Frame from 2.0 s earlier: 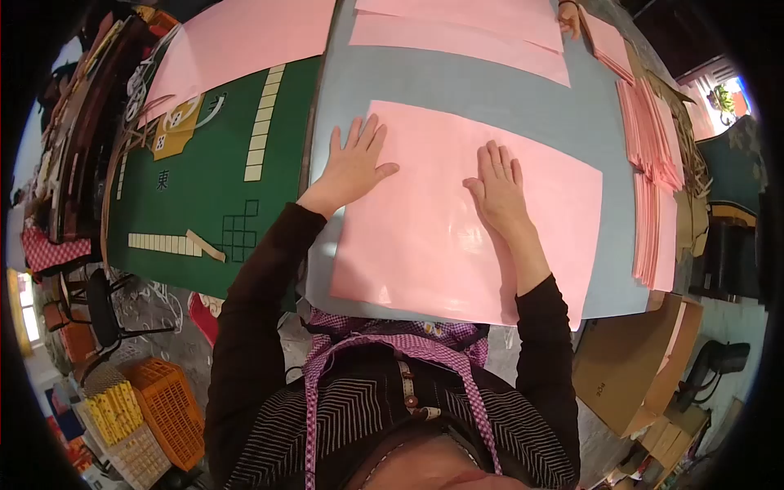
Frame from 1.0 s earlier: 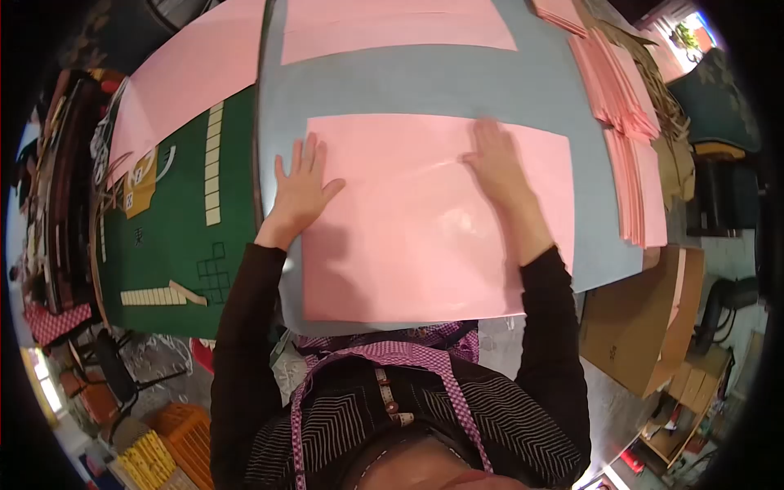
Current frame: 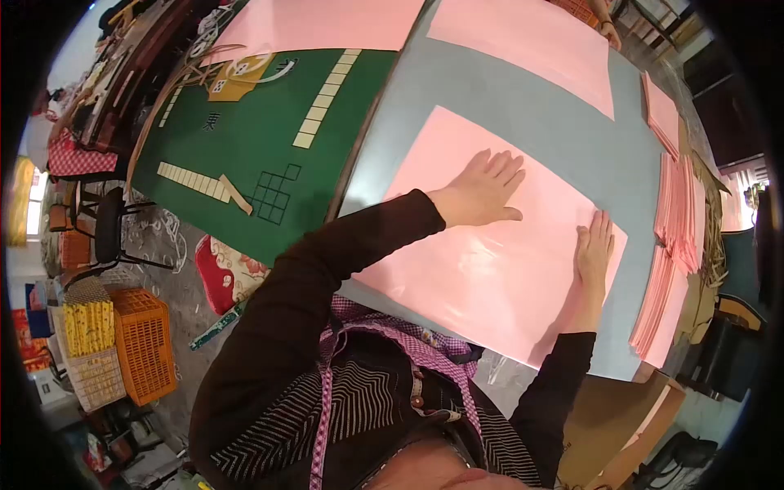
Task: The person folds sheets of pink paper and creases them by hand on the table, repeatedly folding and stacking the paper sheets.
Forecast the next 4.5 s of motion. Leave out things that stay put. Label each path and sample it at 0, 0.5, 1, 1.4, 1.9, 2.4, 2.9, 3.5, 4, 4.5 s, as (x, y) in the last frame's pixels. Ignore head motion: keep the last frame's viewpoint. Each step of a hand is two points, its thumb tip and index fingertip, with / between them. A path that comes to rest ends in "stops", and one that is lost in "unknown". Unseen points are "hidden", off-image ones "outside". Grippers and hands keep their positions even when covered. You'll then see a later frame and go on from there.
left hand: (516, 214)/(520, 168) (467, 172)/(468, 132) (468, 166)/(473, 129) (463, 164)/(469, 128) (490, 188)/(499, 152) (480, 362)/(500, 317) (404, 334)/(400, 280) (401, 323)/(399, 268) (432, 317)/(438, 267) (431, 315)/(438, 265)
right hand: (584, 227)/(598, 212) (583, 226)/(598, 211) (502, 243)/(525, 215) (594, 336)/(616, 329) (561, 270)/(580, 250) (563, 268)/(580, 247) (561, 270)/(580, 248) (562, 269)/(581, 249) (561, 271)/(581, 251) (487, 222)/(504, 189)

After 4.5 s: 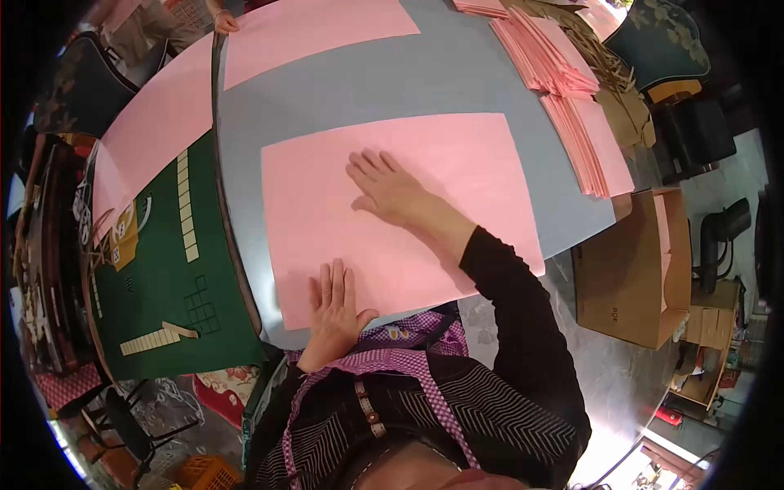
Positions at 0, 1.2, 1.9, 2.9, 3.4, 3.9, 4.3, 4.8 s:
pink paper sheet: (402, 211) (396, 200) (404, 207) (395, 185) (376, 191) (370, 200) (363, 207) (369, 227)
left hand: (375, 313)/(345, 271) (375, 317)/(344, 275) (407, 325)/(403, 284) (305, 228)/(329, 212) (342, 308)/(356, 287) (334, 313)/(348, 300) (328, 316)/(331, 301) (310, 329)/(316, 315)
right hand: (357, 206)/(352, 168) (536, 260)/(530, 271) (550, 271)/(539, 275) (455, 324)/(448, 327) (388, 332)/(379, 329) (539, 278)/(530, 274) (498, 233)/(497, 199) (467, 244)/(460, 237)

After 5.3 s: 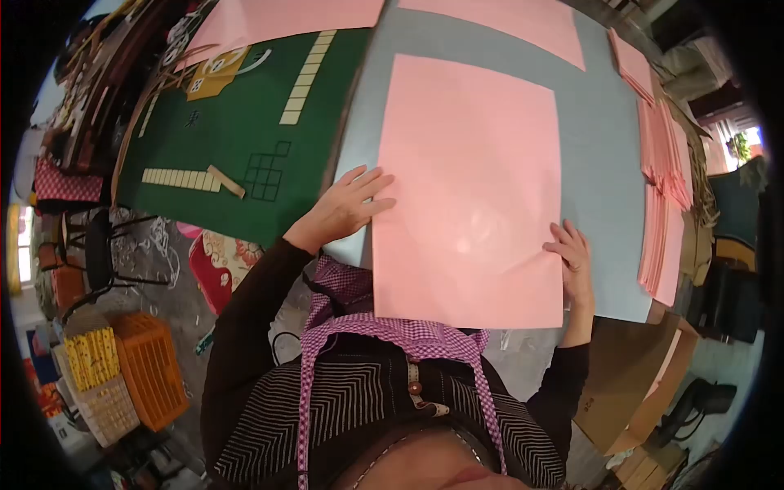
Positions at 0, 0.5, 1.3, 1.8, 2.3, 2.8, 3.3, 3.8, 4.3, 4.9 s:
pink paper sheet: (472, 190) (479, 214) (485, 148) (486, 144) (481, 141) (480, 141) (485, 145) (489, 147) stops
left hand: (371, 208)/(389, 200) (384, 213)/(398, 207) (408, 149)/(404, 166) (400, 143)/(403, 156) (392, 172)/(393, 143) (390, 171)/(387, 138) (390, 170)/(392, 145) stops
right hand: (551, 254)/(549, 244) (570, 243)/(566, 243) (568, 181)/(561, 185) (570, 168)/(565, 174) (566, 165)/(566, 176) (565, 162)/(565, 171) (561, 162)/(568, 167) (577, 209)/(583, 200) (570, 214)/(580, 204) (569, 216)/(578, 206)

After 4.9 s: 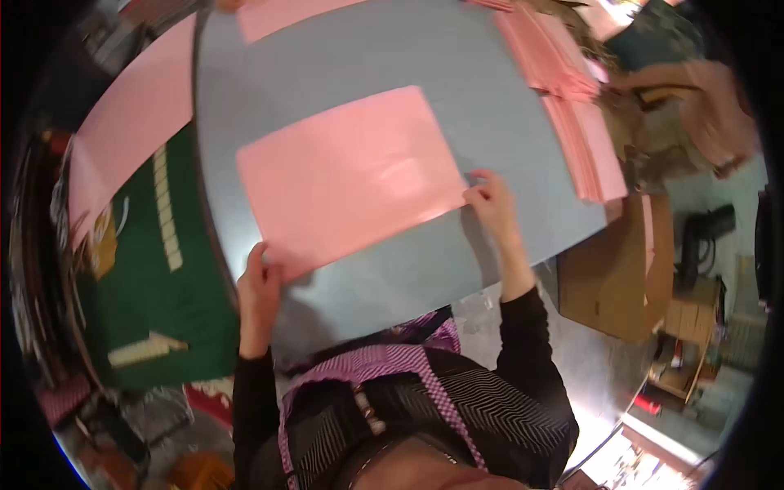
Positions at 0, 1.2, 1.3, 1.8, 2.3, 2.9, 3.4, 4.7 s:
left hand: (275, 265)/(264, 244) (273, 283)/(268, 266) (273, 282)/(269, 267) (275, 278)/(274, 264) (275, 279)/(272, 266) (273, 284)/(271, 271) (256, 240)/(251, 227) (250, 199)/(244, 170)
right hand: (469, 193)/(474, 176) (466, 192)/(474, 172) (465, 191)/(473, 172) (470, 186)/(470, 180) (313, 165)/(298, 142) (247, 197)/(234, 167) (247, 196)/(237, 164) (358, 139)/(355, 108)

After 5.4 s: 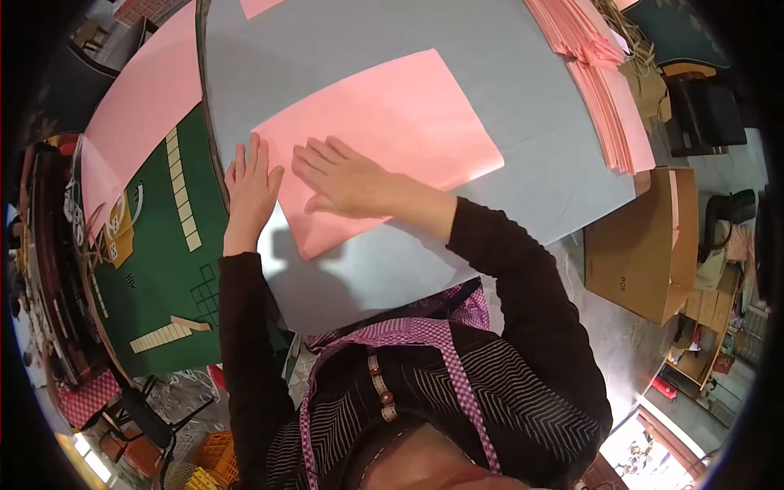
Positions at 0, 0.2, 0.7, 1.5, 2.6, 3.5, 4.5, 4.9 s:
right hand: (312, 207)/(299, 162) (331, 205)/(325, 161) (484, 145)/(495, 109) (321, 245)/(297, 212) (381, 272)/(369, 222) (356, 161)/(350, 123) (382, 150)/(384, 110) (453, 152)/(464, 108)

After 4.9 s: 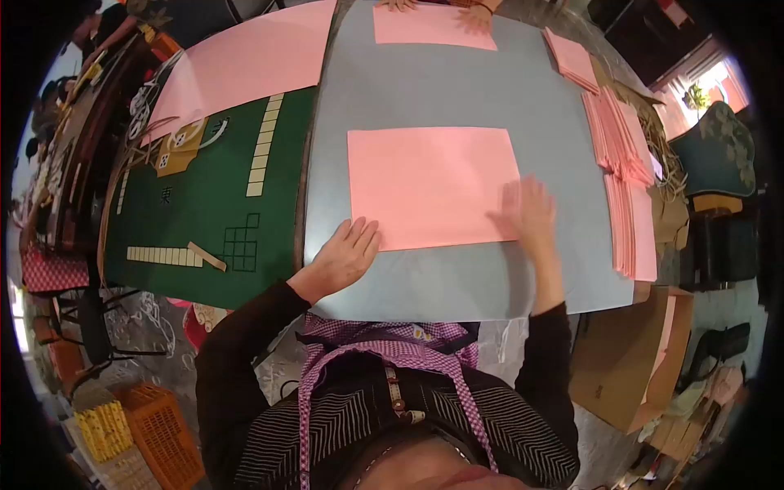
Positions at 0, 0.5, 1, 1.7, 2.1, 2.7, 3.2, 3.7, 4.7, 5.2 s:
pink paper sheet: (437, 187) (443, 196) (443, 204) (419, 238) (424, 234) (425, 205) (421, 208) (417, 211) (417, 217) (417, 219)
left hand: (365, 253)/(374, 231) (393, 278)/(406, 259) (347, 230)/(362, 217) (338, 265)/(356, 247) (354, 257)/(374, 249) (365, 239)/(370, 231) (361, 226)/(359, 209) (361, 230)/(348, 196) (360, 229)/(356, 201) (360, 233)/(360, 201)
right hand: (498, 212)/(517, 182) (445, 265)/(432, 244) (464, 267)/(445, 254) (475, 278)/(468, 258) (484, 267)/(477, 253) (488, 224)/(484, 220) (485, 209)/(485, 209) (495, 226)/(499, 210) (493, 223)/(496, 211) (483, 175)/(489, 165)

